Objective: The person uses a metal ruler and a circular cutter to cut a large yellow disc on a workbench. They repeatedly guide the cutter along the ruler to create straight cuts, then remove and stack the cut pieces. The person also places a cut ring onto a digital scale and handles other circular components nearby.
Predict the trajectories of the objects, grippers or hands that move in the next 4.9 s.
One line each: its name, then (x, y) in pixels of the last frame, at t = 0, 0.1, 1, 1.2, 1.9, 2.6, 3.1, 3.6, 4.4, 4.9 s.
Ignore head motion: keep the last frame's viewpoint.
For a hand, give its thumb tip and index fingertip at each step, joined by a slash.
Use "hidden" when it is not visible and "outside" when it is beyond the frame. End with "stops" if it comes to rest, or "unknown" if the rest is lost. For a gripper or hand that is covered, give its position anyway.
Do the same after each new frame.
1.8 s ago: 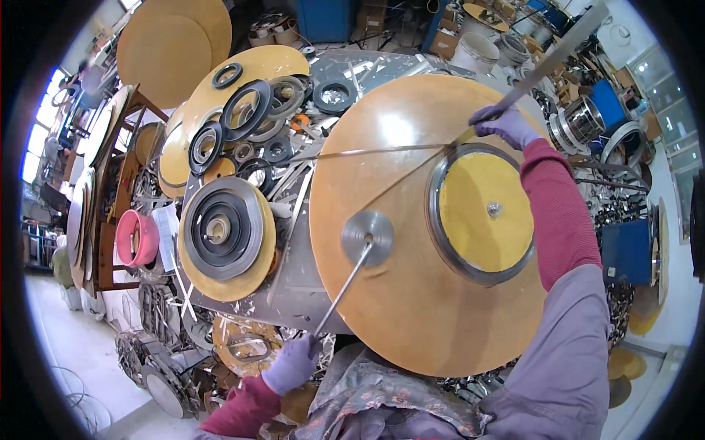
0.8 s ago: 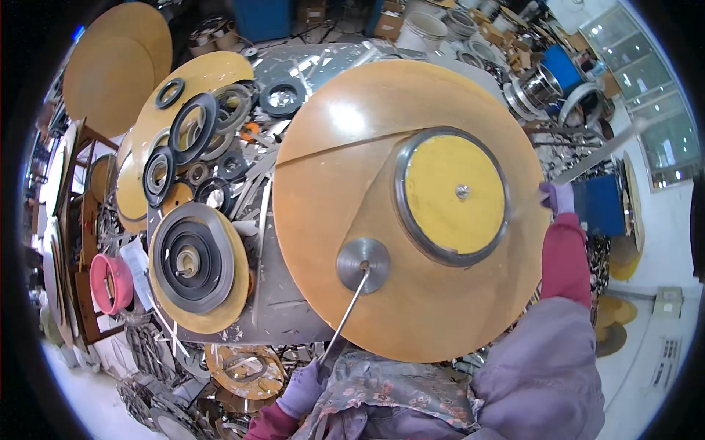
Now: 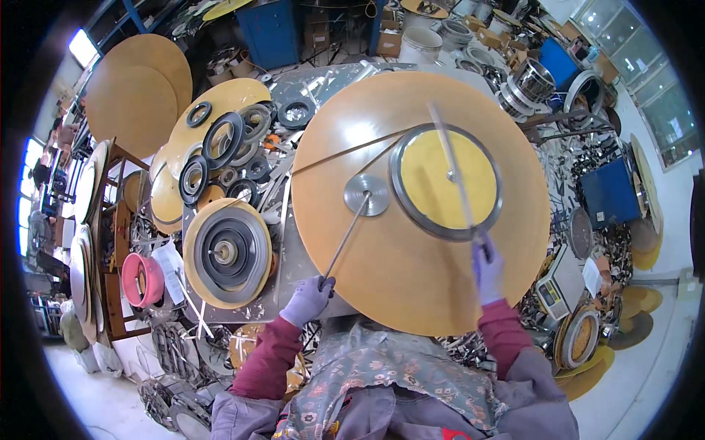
long flat metal ruler: (457, 176) (496, 164) (449, 159) (437, 160) (438, 162) (433, 164) stops
thin metal rod with dark handle: (345, 240) (349, 240) (351, 244) (354, 243) (361, 248) (348, 247) (361, 262) (355, 257) (345, 253) (365, 265)
small silver metal disc: (366, 195) (371, 196) (371, 196) (374, 199) (379, 204) (371, 204) (387, 222) (377, 213) (366, 209) (390, 223)
left hand: (332, 282)/(327, 292) (336, 281)/(331, 293) (339, 284)/(334, 294) (342, 286)/(335, 296) (345, 287)/(339, 293) (331, 291)/(327, 290) (337, 302)/(331, 305) (337, 299)/(331, 301) (324, 294)/(318, 295) (339, 302)/(332, 304)
right hand: (475, 247)/(479, 231) (499, 234)/(507, 219) (470, 203)/(474, 191) (460, 206)/(465, 193) (460, 208)/(465, 194) (456, 210)/(462, 196) stops

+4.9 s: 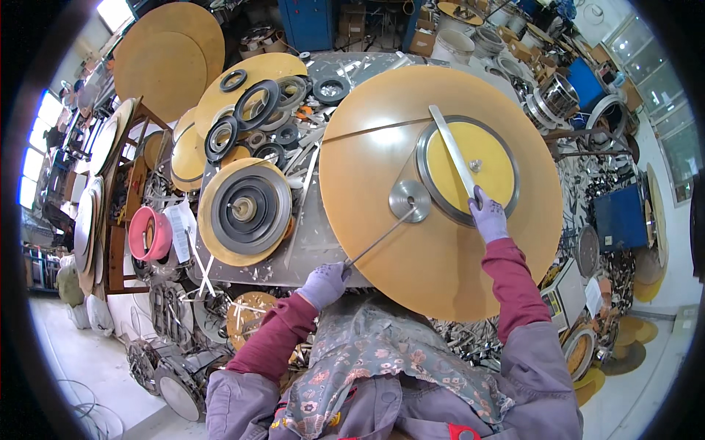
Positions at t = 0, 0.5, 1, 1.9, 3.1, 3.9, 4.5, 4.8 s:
long flat metal ruler: (454, 155) (451, 156) (448, 161) (423, 212) (527, 191) (523, 182) (522, 166) (533, 149)
thin metal rod with dark handle: (380, 240) (379, 236) (370, 217) (356, 240) (306, 281) hidden hidden hidden
small silver metal disc: (410, 201) (408, 197) (392, 175) (382, 200) hidden hidden hidden hidden
left hand: (350, 273)/(342, 275) (350, 270)/(344, 274) (348, 258)/(342, 260) (332, 280)/(325, 284) (304, 325)/(298, 327) (393, 222)/(379, 194) (416, 200)/(407, 176) (365, 154)/(358, 131)
right hand: (471, 202)/(478, 189) (469, 204)/(476, 189) (470, 215)/(478, 194) (465, 269)/(462, 270) (513, 248)/(521, 235) (518, 240)/(525, 230) (520, 234)/(525, 220) (526, 221)/(529, 208)

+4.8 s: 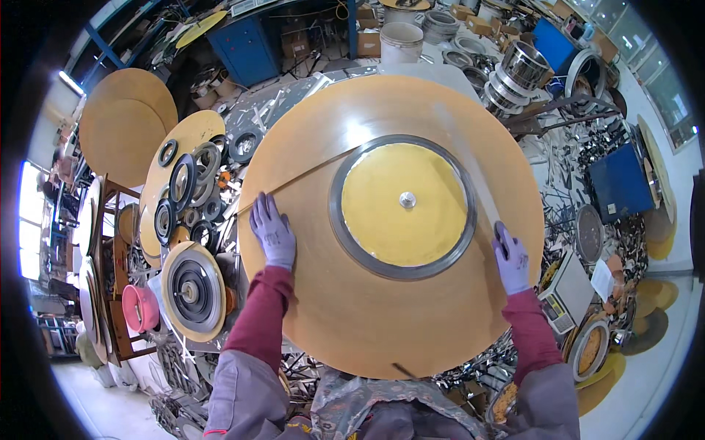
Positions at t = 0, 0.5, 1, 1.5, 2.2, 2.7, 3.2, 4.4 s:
long flat metal ruler: (474, 170) (503, 200) (499, 186) stops
narrow metal bar tool: hidden hidden hidden hidden hidden (443, 352) (374, 315) hidden
left hand: (284, 216)/(269, 195) (279, 183)/(280, 173) (334, 189)/(340, 178) (333, 229)/(328, 212) (337, 255)/(337, 235) (347, 272)/(350, 253) (351, 278)/(361, 262) (309, 245)/(307, 233)
right hand: (494, 246)/(497, 228) (508, 265)/(517, 251) (501, 341)/(518, 342) (512, 316)/(515, 308) (403, 342)/(408, 333) (421, 403)/(426, 390) (372, 367)/(371, 359) (434, 338)/(441, 329)

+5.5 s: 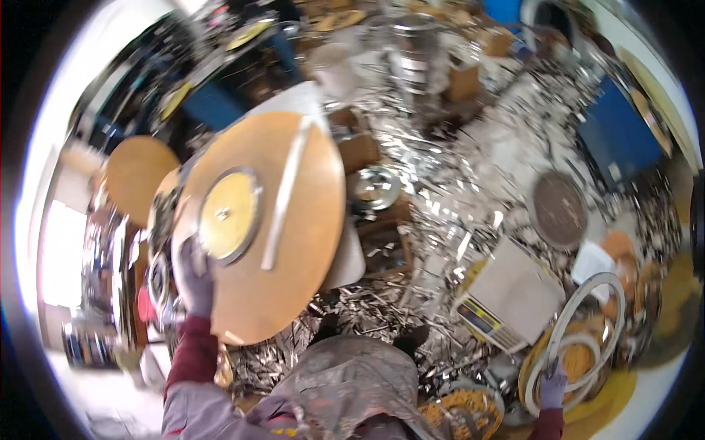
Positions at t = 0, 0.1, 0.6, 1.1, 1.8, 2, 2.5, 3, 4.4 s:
long flat metal ruler: (286, 190) (286, 190) (286, 190) (286, 190) (359, 111) (301, 133) (274, 133) (264, 137) (269, 138)
white metal ring with weld spots: (584, 332) (564, 289) (230, 224) (232, 222) (232, 210) (229, 207) (225, 198) (223, 195) (227, 189)
left hand: (202, 256)/(189, 240) (227, 243)/(213, 223) (205, 215)/(198, 203) (216, 218)/(214, 211) (230, 183)/(235, 171) stops
right hand: (543, 375)/(557, 357) (528, 362)/(539, 339) (272, 266)/(263, 258) (261, 230)/(253, 221) (346, 103)/(358, 103) (295, 131)/(300, 126) (268, 137)/(272, 132) (264, 130)/(261, 130) (269, 125)/(266, 126)

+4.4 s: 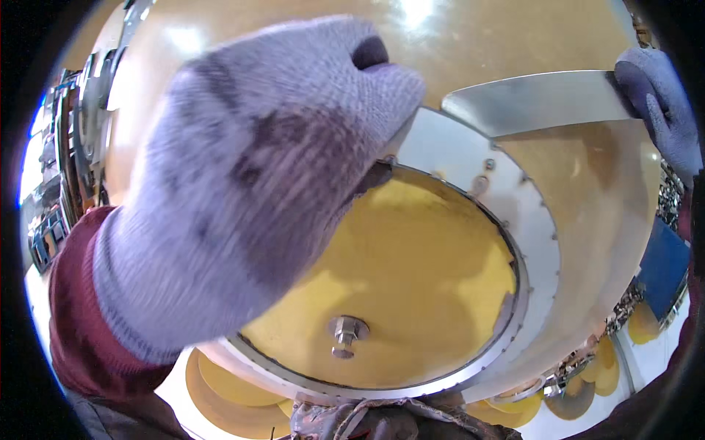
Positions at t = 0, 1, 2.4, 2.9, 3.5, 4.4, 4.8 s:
long flat metal ruler: (600, 97) (571, 80) (556, 328) (537, 360) (516, 388) stops
large tan turntable with yellow centre disc: (374, 214) (372, 206) (364, 230) (369, 251) stops
dark ring of coiled metal strip: (374, 277) (363, 297) (357, 269) (354, 274) (317, 394) (323, 395) (337, 389)
white metal ring with weld spots: (380, 258) (371, 294) (359, 264) (355, 275) (331, 357) (323, 403) (337, 394)
left hand: (357, 167)/(408, 95) (363, 194)/(400, 116) (253, 162)/(246, 107) (250, 175)/(250, 115) (115, 335)/(73, 214) (270, 390)/(278, 388) (297, 396)/(293, 386)
right hand: (630, 79)/(614, 53) (577, 62)/(569, 39) (556, 308)/(559, 301) (511, 268)/(546, 224) (524, 436)/(607, 379) (380, 419)/(363, 421) (400, 384)/(418, 383)

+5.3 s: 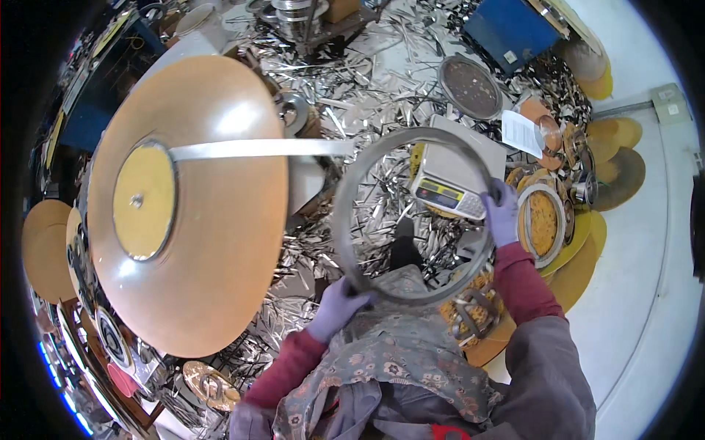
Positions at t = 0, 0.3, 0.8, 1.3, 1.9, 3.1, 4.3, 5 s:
dark ring of coiled metal strip: (416, 216) (474, 169) (468, 162) stops
white metal ring with weld spots: (416, 216) (474, 169) (468, 162) stops
thin scrap metal strip: hidden hidden hidden hidden hidden (522, 177) (484, 184) hidden
left hand: (371, 297)/(365, 288) (443, 205)/(436, 201) (437, 206)/(423, 203) (292, 342)/(291, 351) (320, 316)/(317, 326) (395, 223)/(383, 207) (359, 297)/(350, 285) (404, 283)/(395, 275)
right hand: (486, 196)/(494, 182) (515, 170)/(520, 163) (506, 164)/(513, 153) (525, 275)/(529, 271) (522, 241)/(523, 235) (546, 155)/(546, 151) (504, 152)/(506, 148) (491, 147)/(495, 138)

